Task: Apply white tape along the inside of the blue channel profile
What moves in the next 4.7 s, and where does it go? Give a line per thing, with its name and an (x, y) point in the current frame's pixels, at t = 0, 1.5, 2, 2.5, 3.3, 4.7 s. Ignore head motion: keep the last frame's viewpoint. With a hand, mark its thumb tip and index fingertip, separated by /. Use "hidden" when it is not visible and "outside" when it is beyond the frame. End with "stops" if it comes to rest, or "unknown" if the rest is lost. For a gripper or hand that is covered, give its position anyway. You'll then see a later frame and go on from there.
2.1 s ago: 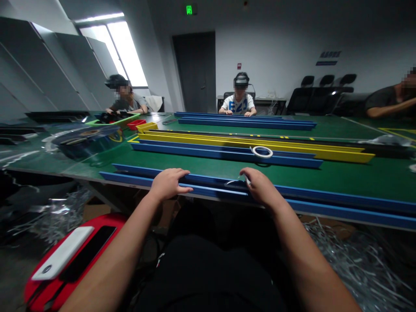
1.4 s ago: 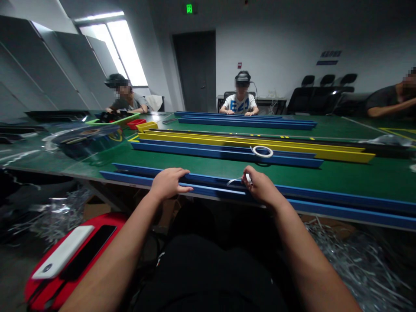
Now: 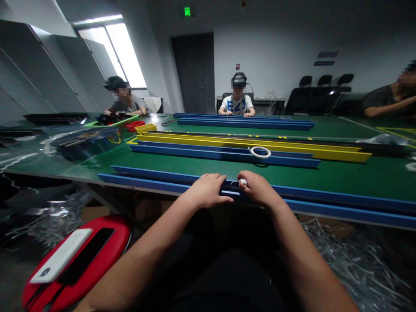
long blue channel profile: (255, 192) (226, 190) stops
crumpled white tape backing strip: (242, 183) (236, 182) (243, 180) (244, 187) (250, 178) (242, 181)
left hand: (233, 201)/(228, 180) (199, 192)/(193, 177) stops
right hand: (241, 183)/(238, 182) (236, 182)/(236, 183) (236, 180)/(243, 187) (234, 194)/(242, 194) (237, 177)/(243, 185) (242, 183)/(234, 178)

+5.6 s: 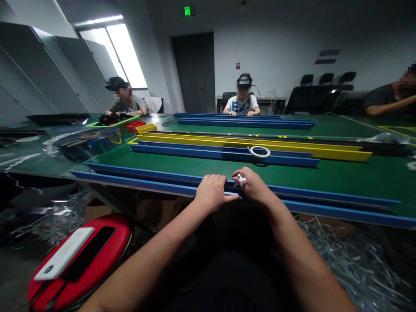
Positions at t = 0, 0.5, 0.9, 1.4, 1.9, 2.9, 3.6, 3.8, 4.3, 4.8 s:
long blue channel profile: (226, 189) (195, 185) stops
left hand: (239, 197)/(226, 185) (203, 191)/(196, 177) (200, 191)/(192, 176) stops

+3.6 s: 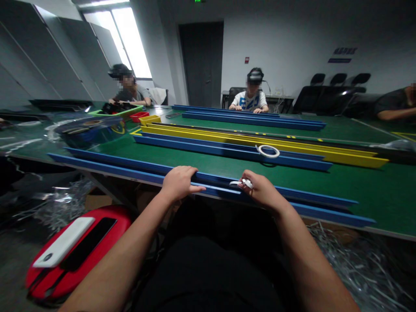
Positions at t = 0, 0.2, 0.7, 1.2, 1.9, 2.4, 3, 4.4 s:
long blue channel profile: (201, 181) (201, 181) (201, 182) (201, 182) (201, 182) (202, 182) (202, 182) (170, 177)
crumpled white tape backing strip: (246, 183) (246, 183) (247, 180) (246, 181) (244, 183) (243, 183) (245, 182) (237, 183)

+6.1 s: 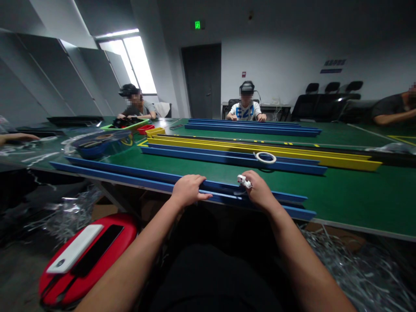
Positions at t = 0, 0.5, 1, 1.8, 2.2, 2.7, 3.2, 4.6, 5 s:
crumpled white tape backing strip: (244, 181) (250, 178) (251, 180) (247, 180) (247, 187) (251, 183) (254, 181) (245, 193) (246, 192)
right hand: (246, 183)/(239, 182) (250, 178)/(246, 178) (247, 180)/(250, 187) (244, 180)/(242, 183) (248, 186)/(240, 187) (244, 185)/(245, 187) (246, 178)/(243, 176) (251, 196)/(246, 195) (251, 193)/(248, 192)

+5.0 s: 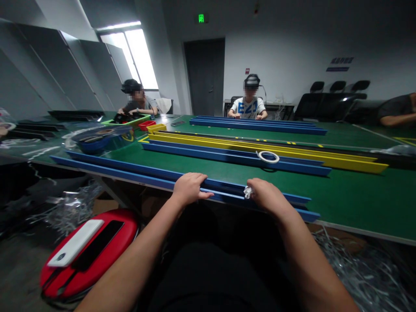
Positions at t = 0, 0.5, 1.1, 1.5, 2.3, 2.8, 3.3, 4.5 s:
long blue channel profile: (179, 183) (179, 183) (179, 183) (179, 182) (179, 182) (179, 183) (178, 183) (156, 177)
crumpled white tape backing strip: (248, 192) (250, 186) (254, 184) (254, 188) (258, 188) (259, 183) (252, 186) (254, 188)
right hand: (253, 193)/(250, 192) (254, 189)/(251, 187) (260, 186)/(252, 181) (259, 190)/(255, 190) (263, 189)/(259, 190) (257, 184)/(261, 186) (255, 188)/(255, 187) (261, 189)/(253, 187)

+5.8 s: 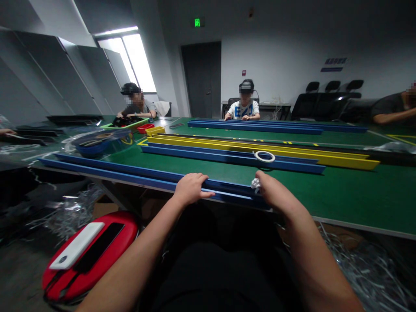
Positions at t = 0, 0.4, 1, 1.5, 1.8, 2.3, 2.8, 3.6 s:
right hand: (261, 185)/(256, 184) (262, 186)/(256, 185) (259, 183)/(254, 177) (251, 179)/(256, 175) (253, 175)/(254, 181) (253, 185)/(250, 184) (254, 183)/(250, 184) (252, 183)/(255, 187)

